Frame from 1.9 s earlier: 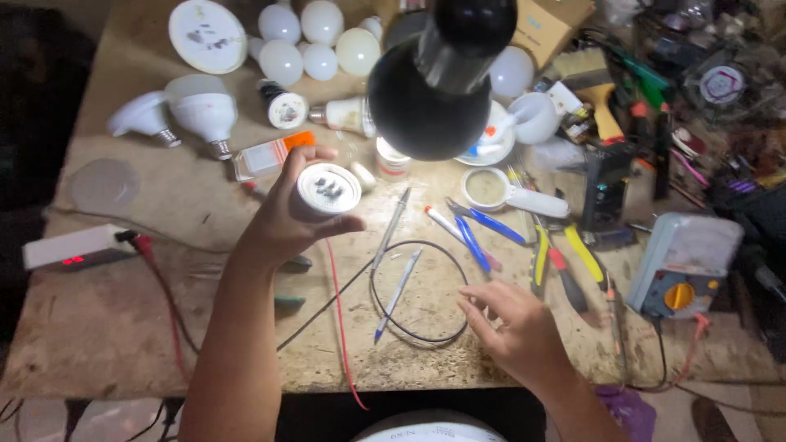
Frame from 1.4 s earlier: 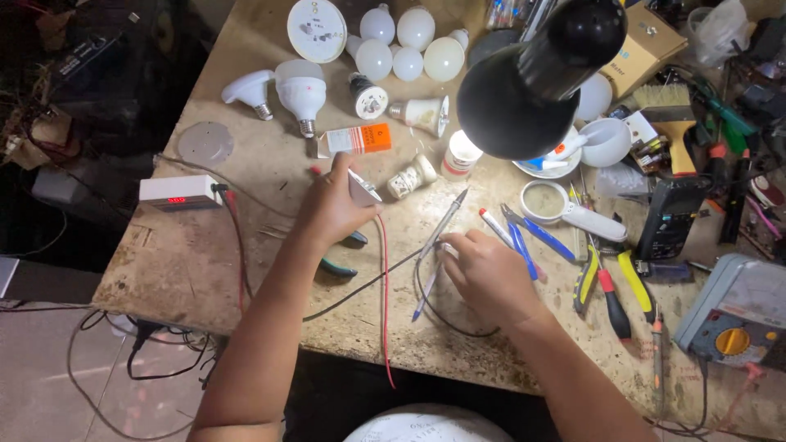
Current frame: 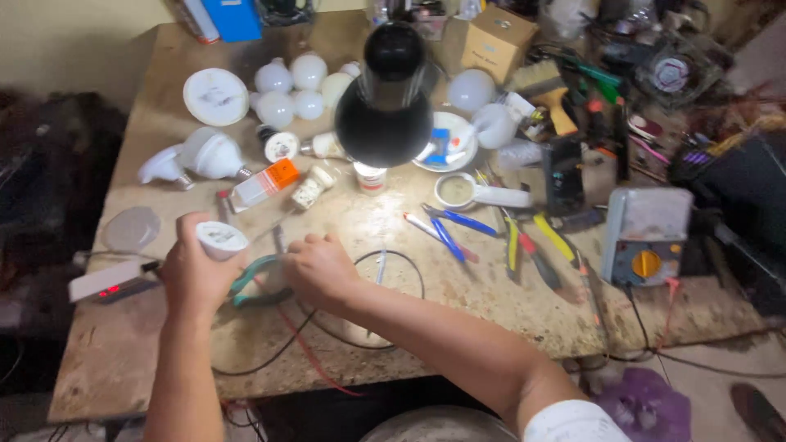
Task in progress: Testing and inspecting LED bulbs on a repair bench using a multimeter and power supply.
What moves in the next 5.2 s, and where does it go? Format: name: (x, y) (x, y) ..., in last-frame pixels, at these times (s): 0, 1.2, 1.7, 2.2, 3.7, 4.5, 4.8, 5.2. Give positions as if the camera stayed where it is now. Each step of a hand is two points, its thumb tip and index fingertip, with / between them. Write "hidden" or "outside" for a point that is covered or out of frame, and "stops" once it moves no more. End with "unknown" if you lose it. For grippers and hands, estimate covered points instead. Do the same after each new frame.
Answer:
white LED bulb with exposed circuit board: (221, 239) (356, 196) (357, 196) (349, 195) (373, 204) stops
gray multimeter probe with red lead: (596, 302) (596, 302) (596, 302) (603, 291) (439, 200) stops
left hand: (244, 260)/(205, 220) (387, 215)/(348, 169) (386, 217)/(348, 172) (386, 209)/(334, 174) (396, 222)/(371, 181) stops
right hand: (291, 273)/(294, 273) (614, 187)/(624, 173) (630, 260)/(636, 258) (602, 294)/(581, 276) (398, 192)/(400, 188) stops

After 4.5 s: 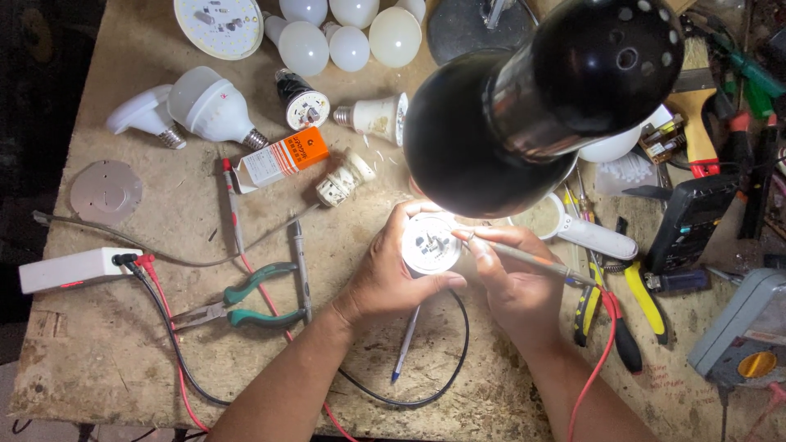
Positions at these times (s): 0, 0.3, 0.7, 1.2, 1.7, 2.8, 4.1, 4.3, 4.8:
white LED bulb with exposed circuit board: (430, 244) (430, 243) (432, 245) (432, 240) (426, 245) (434, 255) (431, 247) (438, 259) (416, 226)
white magnifying glass: (565, 225) (565, 225) (565, 225) (561, 222) (525, 249) (485, 278) (493, 263) (507, 268) (507, 268)
gray multimeter probe with red lead: (522, 255) (521, 255) (523, 255) (584, 234) (578, 267) (547, 301) (532, 274) (497, 284) (576, 242)
left hand: (461, 280)/(432, 208) (461, 279)/(433, 205) (463, 282)/(435, 207) (460, 280)/(429, 207) (460, 280)/(430, 203) (450, 272)/(442, 224) (453, 286)/(419, 214) (460, 301)/(438, 225) (439, 249)/(416, 188)
right hand: (472, 239)/(473, 233) (469, 241)/(472, 234) (473, 238)/(475, 231) (557, 237)/(572, 220) (517, 279)/(553, 266) (479, 297)/(532, 311) (500, 278)/(510, 278) (475, 291)/(482, 287) (555, 229)/(559, 211)

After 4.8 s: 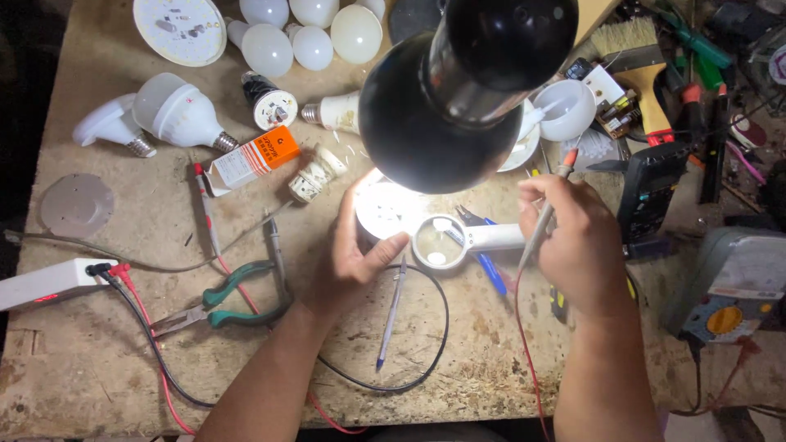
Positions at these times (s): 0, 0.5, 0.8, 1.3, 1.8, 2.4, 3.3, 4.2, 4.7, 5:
white LED bulb with exposed circuit board: (387, 210) (362, 206) (381, 214) (400, 214) (412, 218) (417, 222) stops
white magnifying glass: (468, 239) (454, 264) (444, 302) stops
blue-handled flush cutters: (481, 236) (481, 236) (481, 236) (484, 225) (488, 230) (492, 217) (484, 220) stops
gray multimeter probe with red lead: (544, 215) (450, 274) (431, 305) stops
left hand: (410, 230)/(385, 174) (372, 210)/(347, 176) (419, 245)/(375, 182) (413, 245)/(390, 174) (423, 251)/(403, 188) (425, 249)/(412, 190) (423, 248)/(414, 190) (422, 248)/(410, 191) stops
right hand: (523, 204)/(525, 186) (454, 284)/(444, 255) (489, 259)/(489, 237) (512, 225)/(507, 216) (472, 243)/(473, 198) (455, 238)/(453, 205) stops

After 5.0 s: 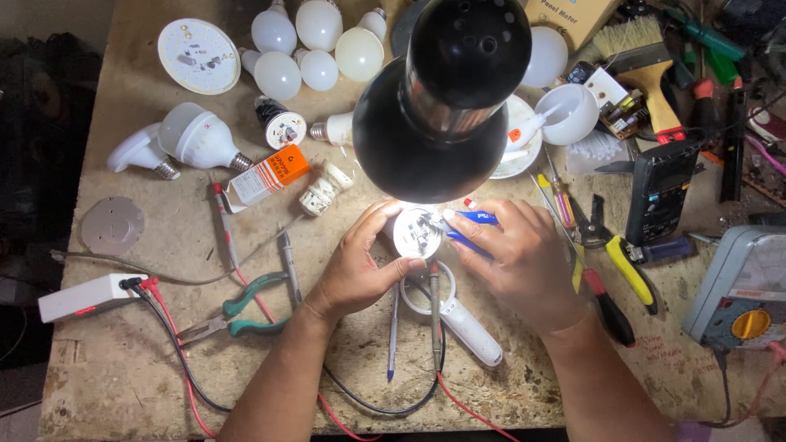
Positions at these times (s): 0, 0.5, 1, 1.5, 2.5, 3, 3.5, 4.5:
white LED bulb with exposed circuit board: (418, 232) (402, 224) (397, 219) (404, 222) (421, 236) stops
blue-handled flush cutters: (464, 225) (481, 223) stops
gray multimeter probe with red lead: (436, 313) (436, 313) (436, 313) (444, 293) (506, 257) (495, 257) (496, 253) (500, 250)
left hand: (423, 261)/(406, 206) (421, 255)/(389, 198) (418, 244)/(380, 185) (431, 253)/(397, 192) (441, 272)/(414, 204) stops
right hand: (455, 240)/(450, 217) (473, 244)/(474, 211) (450, 265)/(426, 264) (455, 248)/(441, 244) (457, 243)/(457, 230) (447, 243)/(451, 234) (452, 238)/(453, 231) (455, 237)/(456, 229)

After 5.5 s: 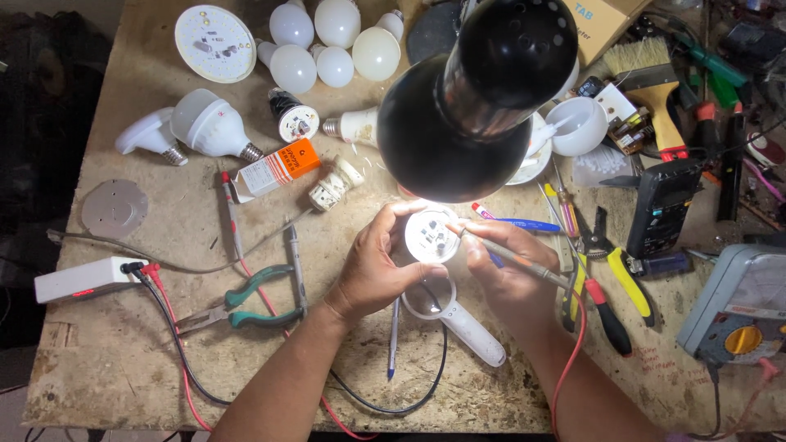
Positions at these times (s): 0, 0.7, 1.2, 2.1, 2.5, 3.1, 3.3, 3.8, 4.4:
white LED bulb with exposed circuit board: (432, 236) (433, 235) (433, 237) (433, 237) (434, 237) (432, 236) (429, 233) (418, 225) (410, 219)
white magnifying glass: (451, 313) (451, 313) (451, 313) (451, 313) (451, 313) (451, 313) (451, 313) (451, 313) (482, 298)
gray multimeter probe with red lead: (508, 254) (511, 253) (512, 252) (513, 250) (514, 250) (513, 251) (530, 250) (482, 286) (469, 254)
left hand: (447, 273)/(426, 205) (448, 273)/(427, 206) (448, 273)/(427, 205) (448, 273)/(428, 207) (448, 275)/(428, 208) (447, 273)/(426, 206) (445, 269)/(420, 204) (433, 259)/(406, 198) (425, 251)/(394, 189)
right hand: (467, 238)/(467, 230) (469, 239)/(470, 230) (470, 238)/(469, 230) (469, 234)/(471, 229) (472, 237)/(473, 230) (469, 236)/(469, 228) (497, 230)/(490, 226) (465, 272)/(462, 278) (491, 321)/(494, 296)

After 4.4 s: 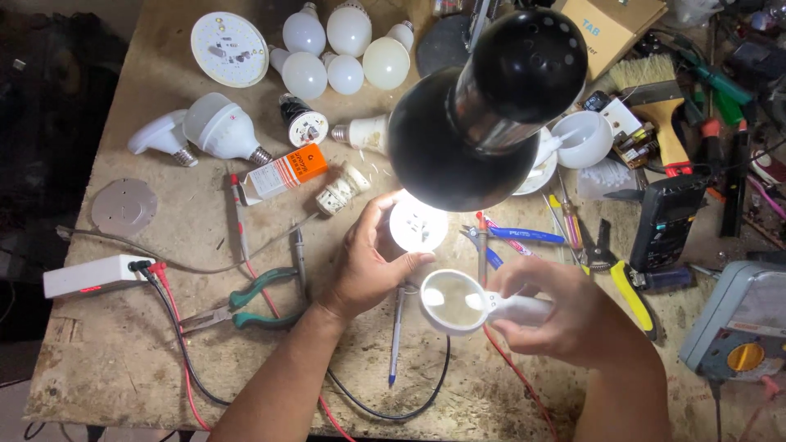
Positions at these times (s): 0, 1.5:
white LED bulb with exposed circuit board: (419, 225) (348, 193)
white magnifying glass: (489, 306) (438, 330)
left hand: (433, 257)/(404, 195) (350, 213)/(328, 171)
right hand: (497, 329)/(501, 304) (438, 347)/(448, 323)

